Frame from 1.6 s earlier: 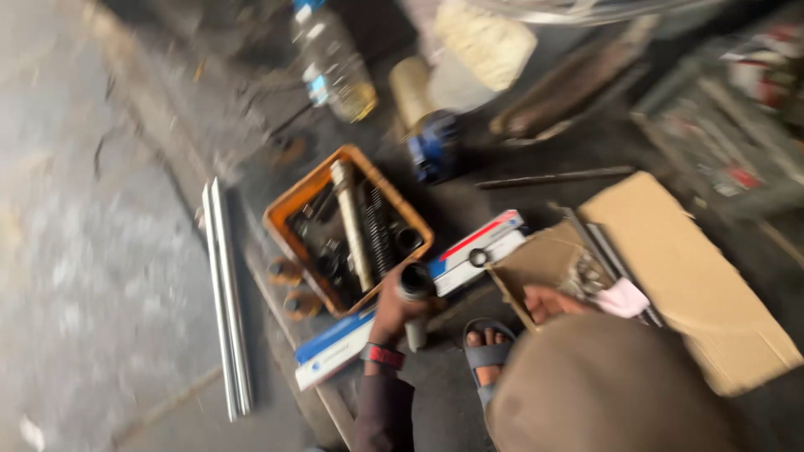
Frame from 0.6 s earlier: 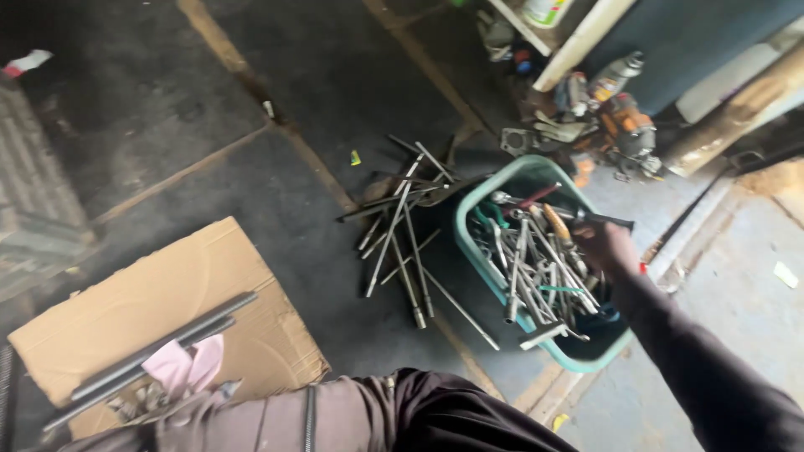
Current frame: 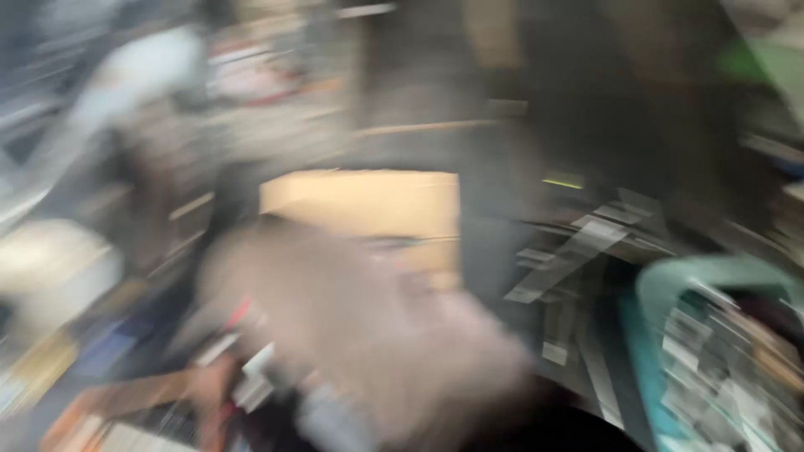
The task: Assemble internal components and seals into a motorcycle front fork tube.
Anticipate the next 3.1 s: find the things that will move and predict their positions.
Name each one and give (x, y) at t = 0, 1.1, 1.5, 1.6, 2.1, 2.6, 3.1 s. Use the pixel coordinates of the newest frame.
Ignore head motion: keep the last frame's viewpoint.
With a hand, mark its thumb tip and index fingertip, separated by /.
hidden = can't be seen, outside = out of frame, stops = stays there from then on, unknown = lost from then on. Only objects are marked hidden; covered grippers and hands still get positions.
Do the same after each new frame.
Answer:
silver fork outer tube: hidden (92, 187) outside outside outside outside (7, 200)
ball-peen hammer: hidden hidden (163, 64) (154, 64) (13, 80) stops
black rubber seal ring: (110, 135) (110, 135) (110, 135) (110, 135) (110, 135) outside outside
left hand: (307, 273)/(303, 248) (115, 202)/(98, 164) (14, 222)/outside (8, 228)/outside (12, 226)/outside (27, 217)/outside (39, 211)/outside
right hand: (542, 239)/(552, 225) (271, 164)/(273, 159) (230, 100)/(234, 103) (221, 102)/(221, 108) (88, 122)/(64, 101) outside outside

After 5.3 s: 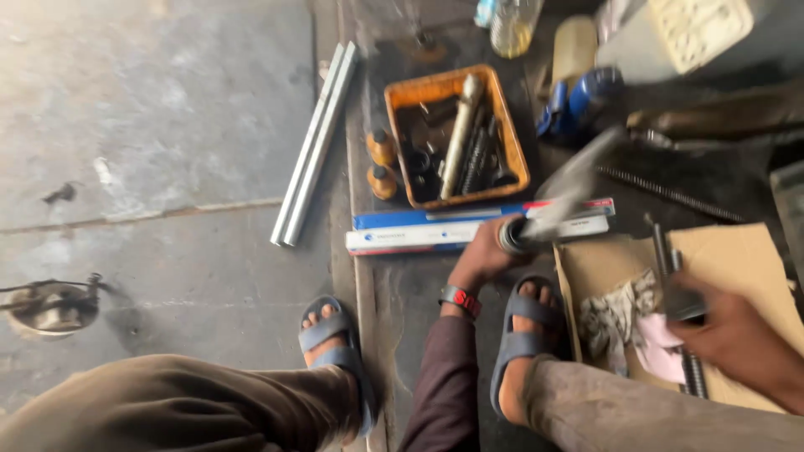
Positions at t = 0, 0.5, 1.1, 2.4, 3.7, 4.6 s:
silver fork outer tube: (513, 235) (517, 236) (504, 224) (550, 253) (507, 227) (474, 215)
ball-peen hammer: (609, 213) (601, 220) (592, 226) (510, 174) stops
black rubber seal ring: (519, 232) (519, 235) (504, 220) (562, 253) (508, 223) (473, 211)
black rubber seal ring: hidden hidden (512, 256) hidden hidden (534, 253)
left hand: (538, 255)/(535, 231) (534, 251)/(528, 233) (524, 242)/(515, 228) (552, 264)/(566, 245) (514, 245)/(511, 221) (497, 234)/(491, 218)

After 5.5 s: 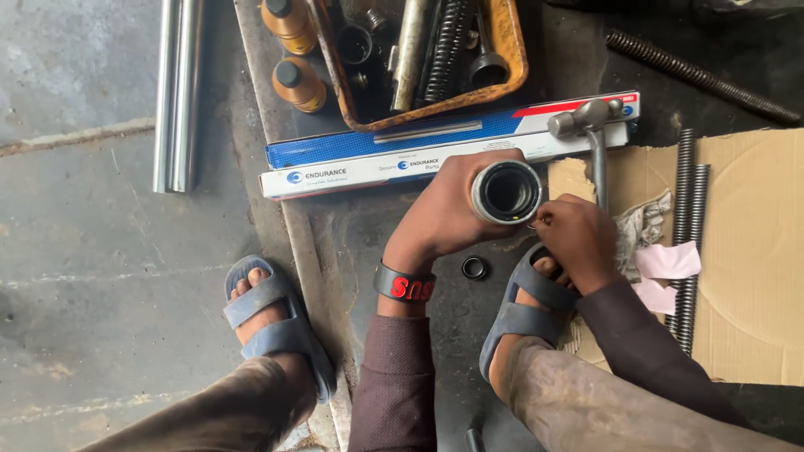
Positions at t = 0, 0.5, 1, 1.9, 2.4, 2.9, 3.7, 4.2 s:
silver fork outer tube: (505, 193) (516, 200) (516, 200) (522, 197) (529, 196) (523, 193) (517, 203) (525, 206)
black rubber seal ring: (509, 192) (521, 200) (521, 200) (527, 196) (536, 196) (529, 192) hidden hidden
thin wire retaining clip: (534, 223) hidden hidden hidden hidden (560, 214) (530, 205) (533, 211)
left hand: (529, 228)/(521, 192) (532, 233)/(528, 196) (533, 235)/(531, 198) (537, 231)/(531, 199) (539, 230)/(538, 189) (538, 231)/(536, 187) (554, 255)/(540, 139) (545, 259)/(536, 159)
right hand: (534, 222)/(540, 216) (524, 213)/(542, 214) (527, 212)/(539, 210) (542, 206)/(546, 203) (538, 216)/(549, 195) (585, 213)/(591, 179) (561, 202)/(560, 169) (565, 208)/(565, 179)

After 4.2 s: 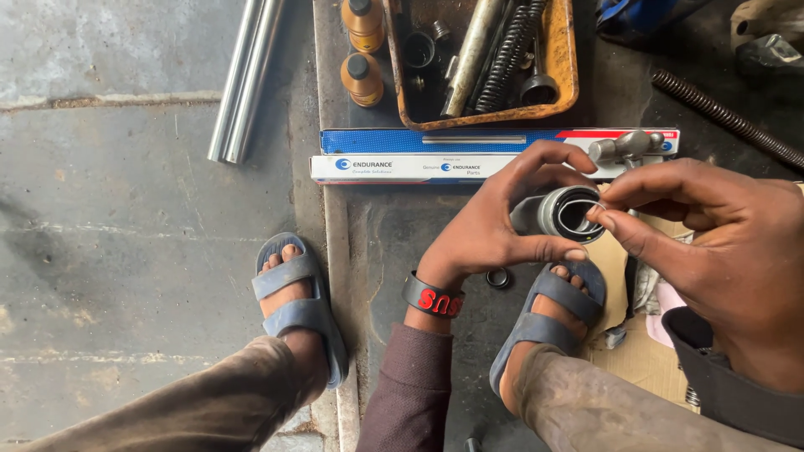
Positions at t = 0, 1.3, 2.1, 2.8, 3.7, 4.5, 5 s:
thin wire retaining clip: (578, 216) (571, 203) (574, 201) (579, 203) (576, 201) (586, 197) (585, 203)
left hand: (580, 264)/(580, 171) (581, 230)/(604, 182) (583, 230)/(592, 176) (576, 208)/(582, 179) (563, 211)/(573, 168) (560, 205)/(577, 185) (564, 208)/(557, 147)
right hand: (605, 218)/(609, 191) (597, 196)/(595, 179) (591, 189)/(587, 174) (590, 197)/(592, 179) (599, 197)/(593, 171) (629, 212)/(599, 185) (625, 214)/(599, 171)

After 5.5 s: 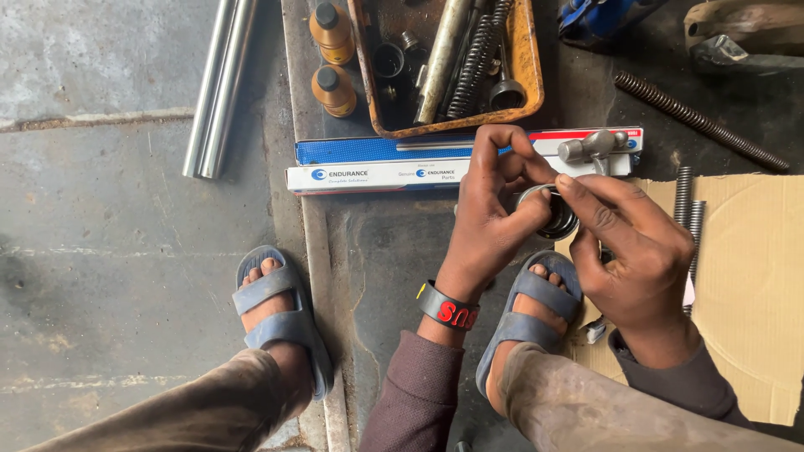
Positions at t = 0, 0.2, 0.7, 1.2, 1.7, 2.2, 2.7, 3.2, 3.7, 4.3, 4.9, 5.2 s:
silver fork outer tube: (550, 212) (548, 212) (561, 226) (537, 213) (547, 204) (534, 207) (543, 202) (545, 193) (541, 198) (530, 213) (547, 203) (541, 199)
black rubber seal ring: hidden hidden hidden hidden hidden (541, 203) (546, 201) (544, 196) (543, 199) (452, 149) (463, 140) (498, 126)
left hand: (543, 196)/(528, 150) (551, 191)/(529, 150) (558, 192)/(549, 153) (530, 167)/(557, 196) (513, 148)/(562, 190) (504, 149)/(554, 179) (506, 147)/(560, 176) (518, 172)/(565, 146) (586, 252)/(576, 178) (409, 139)/(527, 133) (411, 128)/(538, 126) (422, 138)/(533, 142)
right hand: (592, 221)/(563, 172) (590, 222)/(565, 173) (578, 225)/(580, 161) (496, 264)/(497, 256) (523, 271)/(527, 237) (551, 240)/(547, 169) (549, 241)/(551, 170) (573, 229)/(587, 158) (588, 224)/(603, 208) (505, 245)/(516, 166) (538, 148)/(532, 66) (516, 122)/(510, 94)

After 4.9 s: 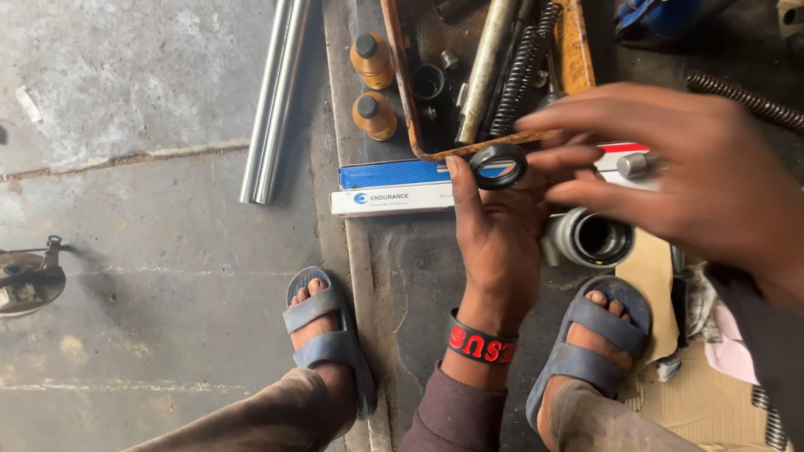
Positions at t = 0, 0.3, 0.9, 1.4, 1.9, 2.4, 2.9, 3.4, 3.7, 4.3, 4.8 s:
silver fork outer tube: (589, 237) (583, 230) (583, 229) (584, 229) (557, 243) (558, 256) (514, 228) (529, 220) (539, 224) (474, 237) (439, 231)
ball-peen hammer: (641, 166) (641, 166) (641, 166) (641, 166) (641, 166) (641, 166) (641, 166) (641, 166) (641, 166) (690, 208) (688, 206)
black rubber seal ring: (498, 167) (535, 147) (546, 157) (541, 165) (752, 235) outside (749, 297) (732, 229) stops
left hand: (439, 162)/(577, 152) (452, 169)/(574, 166) (473, 169)/(577, 168) (507, 175)/(576, 182) (540, 167)/(572, 176) (610, 258)/(574, 262) (514, 180)/(506, 236) (536, 177)/(527, 231) (547, 174)/(539, 229) (466, 195)/(482, 249) (445, 206)/(456, 254)
right hand: (574, 184)/(565, 95) (550, 154)/(543, 122) (573, 159)/(574, 125) (568, 179)/(566, 142) (563, 206)/(570, 161) outside (742, 301)/(746, 290) (629, 307)/(651, 286) (596, 330)/(598, 297) (627, 301)/(661, 279) (667, 311)/(678, 294)

